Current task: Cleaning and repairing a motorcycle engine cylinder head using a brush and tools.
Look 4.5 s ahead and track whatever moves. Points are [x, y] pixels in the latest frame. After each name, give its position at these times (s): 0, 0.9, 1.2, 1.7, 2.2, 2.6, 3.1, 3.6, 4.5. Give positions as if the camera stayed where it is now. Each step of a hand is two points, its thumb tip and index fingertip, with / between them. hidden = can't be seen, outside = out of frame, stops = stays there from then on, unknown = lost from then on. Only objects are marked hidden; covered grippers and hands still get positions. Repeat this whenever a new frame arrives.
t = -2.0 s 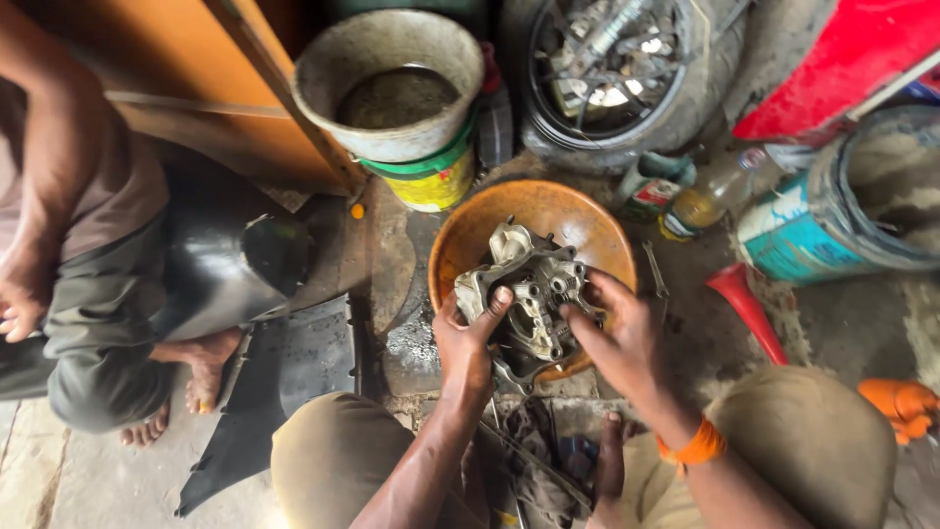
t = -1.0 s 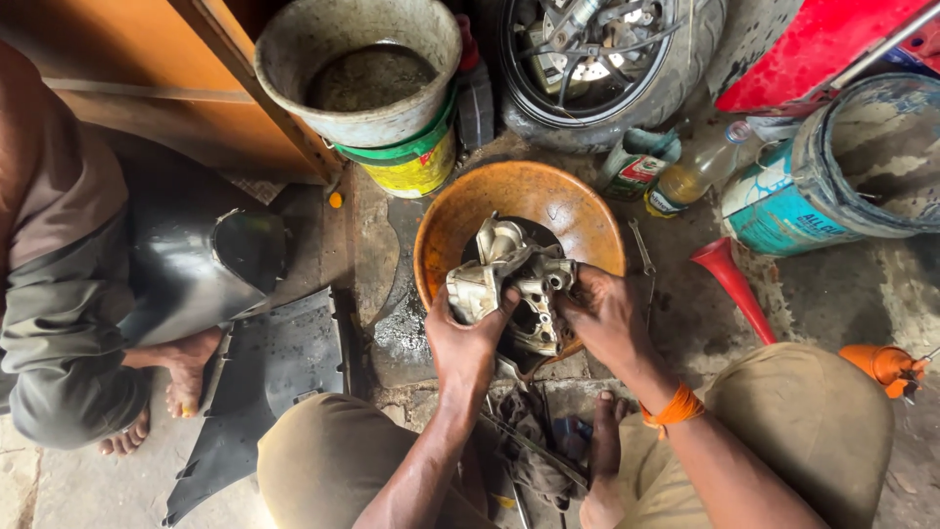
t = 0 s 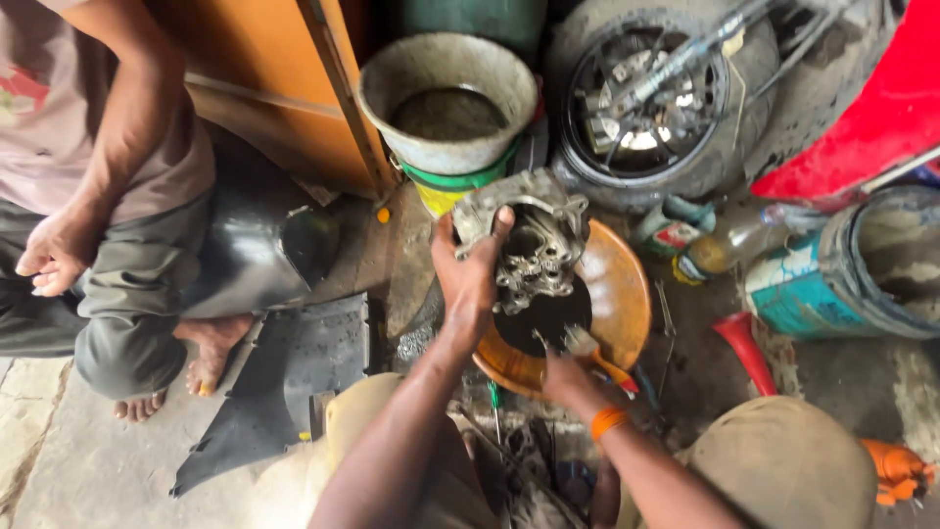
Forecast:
metal engine cylinder head: [523, 238] [513, 235] [513, 243] [511, 246] [509, 248] [502, 246] [503, 249] [497, 242] [494, 243]
white and blue toothbrush: [548, 350] [589, 366] [595, 371] [557, 343] [548, 333] [530, 335] [532, 339] [520, 344] [544, 342]
left hand: [506, 213]/[479, 202] [511, 210]/[470, 196] [511, 221]/[473, 202] [500, 223]/[470, 205] [494, 227]/[467, 211] [487, 220]/[461, 211] [495, 224]/[459, 214] [486, 218]/[450, 215] [481, 216]/[443, 222]
right hand: [547, 371]/[549, 349] [604, 384]/[597, 365] [610, 404]/[611, 371] [557, 398]/[557, 343] [557, 376]/[555, 335] [541, 377]/[540, 338] [548, 383]/[543, 342] [550, 391]/[539, 342] [561, 393]/[555, 348]

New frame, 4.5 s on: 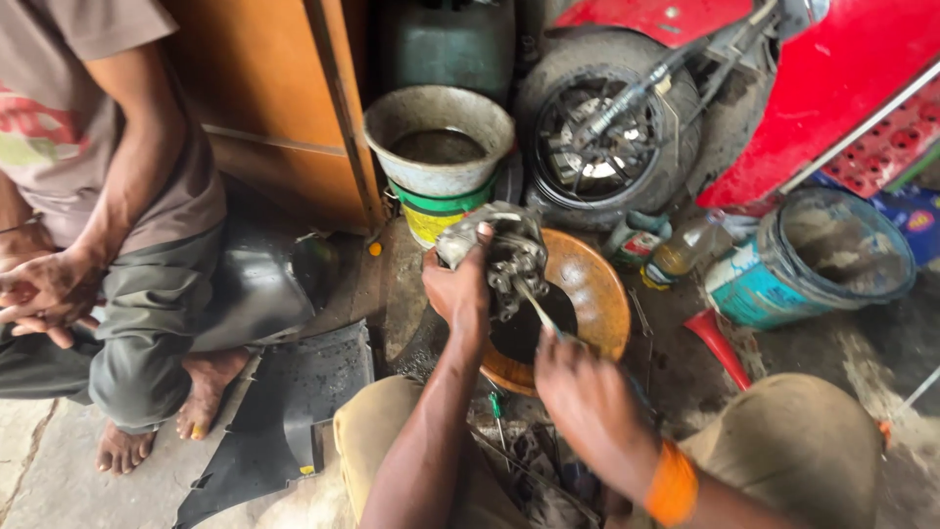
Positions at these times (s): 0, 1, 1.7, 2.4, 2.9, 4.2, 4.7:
metal engine cylinder head: [496, 256] [496, 266] [494, 270] [496, 273] [490, 269] [489, 272] [481, 268]
white and blue toothbrush: [549, 326] [611, 329] [582, 309] [559, 273] [573, 274] [565, 267] [563, 283]
left hand: [487, 230]/[450, 243] [478, 236]/[462, 240] [464, 235]/[465, 253] [465, 239]/[468, 256] [477, 244]/[447, 248] [471, 242]/[460, 246] [451, 234]/[464, 233]
right hand: [569, 369]/[560, 331] [628, 344]/[628, 330] [601, 322]/[594, 312] [578, 304]/[572, 275] [587, 293]/[586, 289] [578, 282]/[582, 277] [576, 296]/[573, 294]

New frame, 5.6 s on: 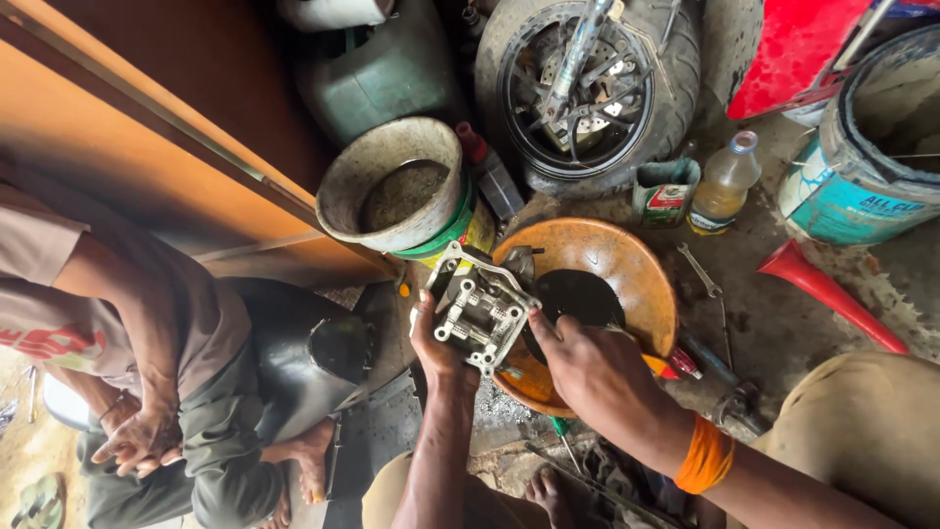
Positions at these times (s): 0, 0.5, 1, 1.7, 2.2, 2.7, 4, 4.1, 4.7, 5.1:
metal engine cylinder head: [477, 309] [487, 313] [497, 308] [502, 302] [501, 300] [483, 300] [483, 306] [480, 297] [474, 286] [482, 288]
white and blue toothbrush: [535, 309] [539, 308] [586, 294] [542, 324] [535, 346] [522, 345] [622, 299] [614, 343] [609, 345] [529, 361]
left hand: [424, 294]/[452, 280] [443, 305]/[459, 296] [469, 302]/[450, 295] [492, 318]/[456, 287] [493, 307]/[460, 295] [464, 292]/[441, 296] [435, 304]/[460, 296] [435, 304]/[460, 292] [430, 298]/[455, 280] [454, 287]/[454, 300]
right hand: [564, 351]/[540, 312] [559, 334]/[549, 313] [600, 312]/[599, 289] [560, 361]/[548, 331] [566, 400]/[539, 353] [563, 371]/[556, 355] [643, 310]/[643, 298] [639, 351]/[635, 348] [628, 367]/[625, 339] [548, 384]/[541, 358]

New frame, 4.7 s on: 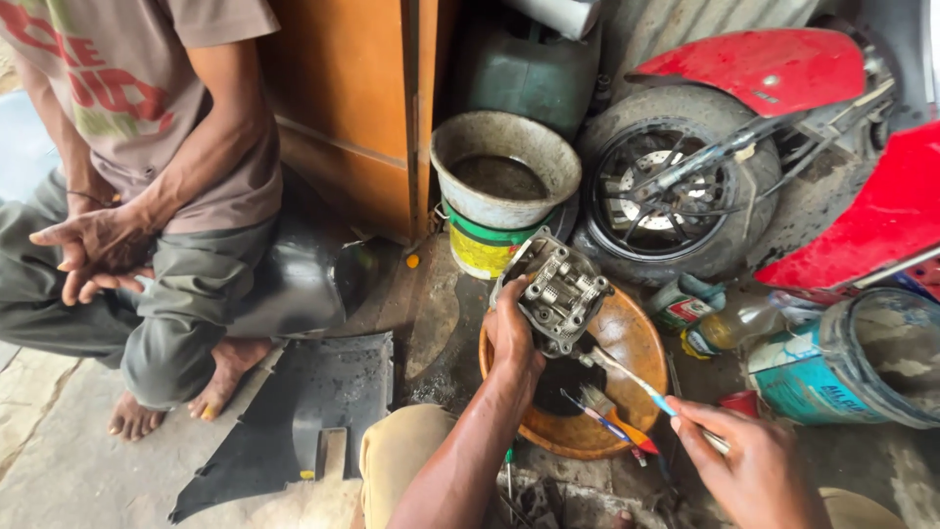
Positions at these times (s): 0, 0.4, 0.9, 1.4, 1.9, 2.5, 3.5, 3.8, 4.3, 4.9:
metal engine cylinder head: [555, 294] [556, 300] [558, 304] [555, 295] [558, 296] [567, 299] [569, 317] [566, 308] [533, 302] [535, 310]
white and blue toothbrush: [658, 398] [600, 376] [598, 381] [591, 358] [602, 384] [620, 374] [613, 399] [616, 385] [568, 395] [568, 401]
left hand: [516, 281]/[534, 280] [540, 285]/[517, 296] [543, 291]/[517, 278] [545, 284]/[508, 281] [544, 276]/[511, 275] [553, 284]/[522, 275] [524, 283]/[542, 280] [516, 279]/[536, 277] [496, 301]/[520, 292] [499, 310]/[529, 293]
right hand: [671, 423]/[672, 400] [613, 402]/[609, 379] [610, 403]/[615, 406] [607, 407]/[601, 364] [616, 429]/[610, 389] [630, 407]/[628, 384] [621, 439]/[626, 411] [623, 425]/[626, 397] [563, 438]/[571, 404] [566, 449]/[570, 418]

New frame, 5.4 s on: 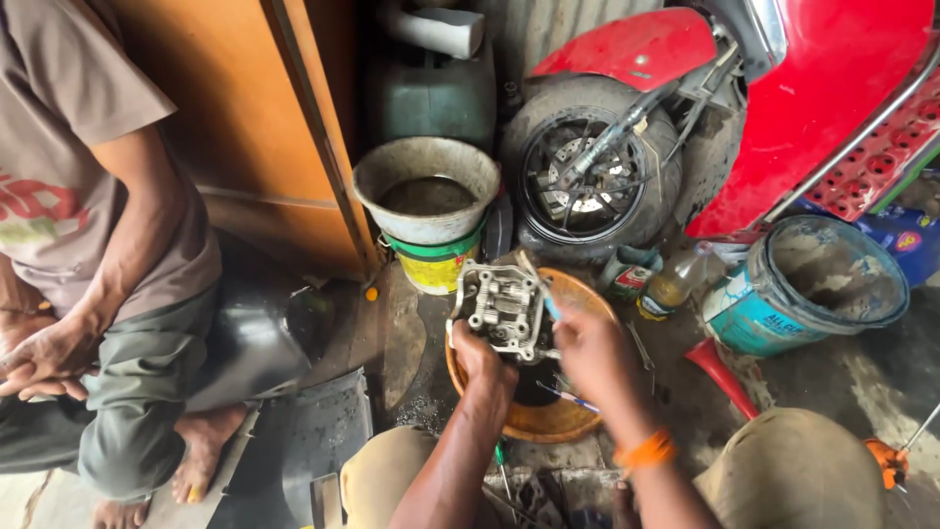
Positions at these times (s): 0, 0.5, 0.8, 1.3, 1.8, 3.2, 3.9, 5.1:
metal engine cylinder head: [499, 307] [492, 299] [493, 298] [499, 339] [504, 332] stops
white and blue toothbrush: [548, 300] [544, 401] [567, 369] [576, 357] [545, 383] [546, 389] [549, 353] [554, 355]
left hand: [463, 314]/[487, 295] [464, 310]/[482, 299] [463, 307]/[486, 297] [472, 350]/[488, 333] [472, 347]/[497, 323] [468, 350]/[491, 331] stops
right hand: [559, 324]/[557, 300] [559, 411]/[555, 406] [569, 382]/[575, 369] [588, 372]/[585, 357] [551, 425]/[550, 392] [558, 435]/[555, 401] [555, 387]/[552, 360] [557, 381]/[557, 381]

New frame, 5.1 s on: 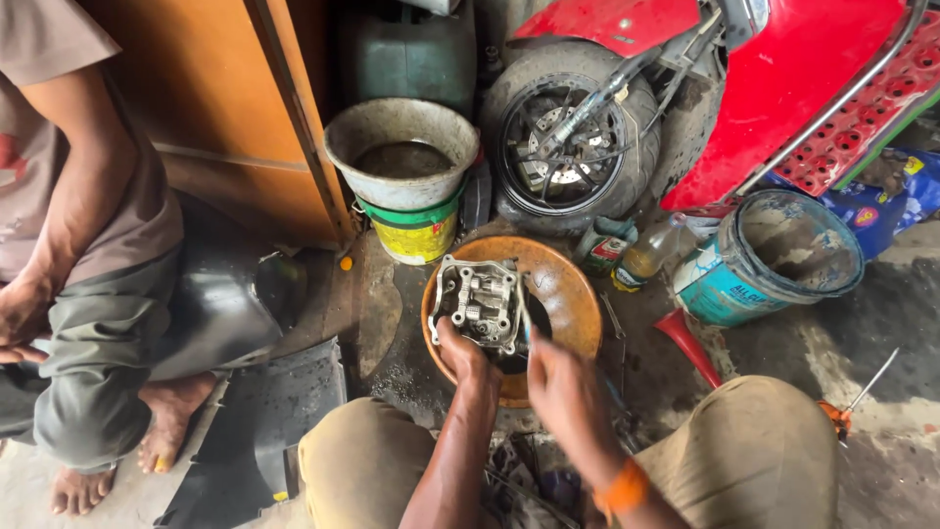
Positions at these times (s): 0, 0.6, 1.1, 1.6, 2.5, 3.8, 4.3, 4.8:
metal engine cylinder head: [477, 303] [478, 302] [479, 298] [479, 299] [505, 301] [503, 294] [505, 303] [499, 297]
white and blue toothbrush: [527, 326] [523, 339] [513, 371] [530, 310] [579, 324] [558, 311] [562, 327] [572, 323]
left hand: [441, 319]/[466, 301] [443, 317]/[470, 298] [443, 312]/[469, 293] [446, 316]/[469, 298] [467, 298]/[489, 297] [464, 294]/[457, 280] [473, 299]/[457, 283] [468, 295]/[449, 281]
right hand: [529, 352]/[529, 352] [528, 370]/[524, 343] [519, 418]/[518, 393] [526, 338]/[528, 316] [600, 352]/[591, 327] [578, 338]/[570, 314] [583, 340]/[575, 325] [579, 348]/[567, 315]

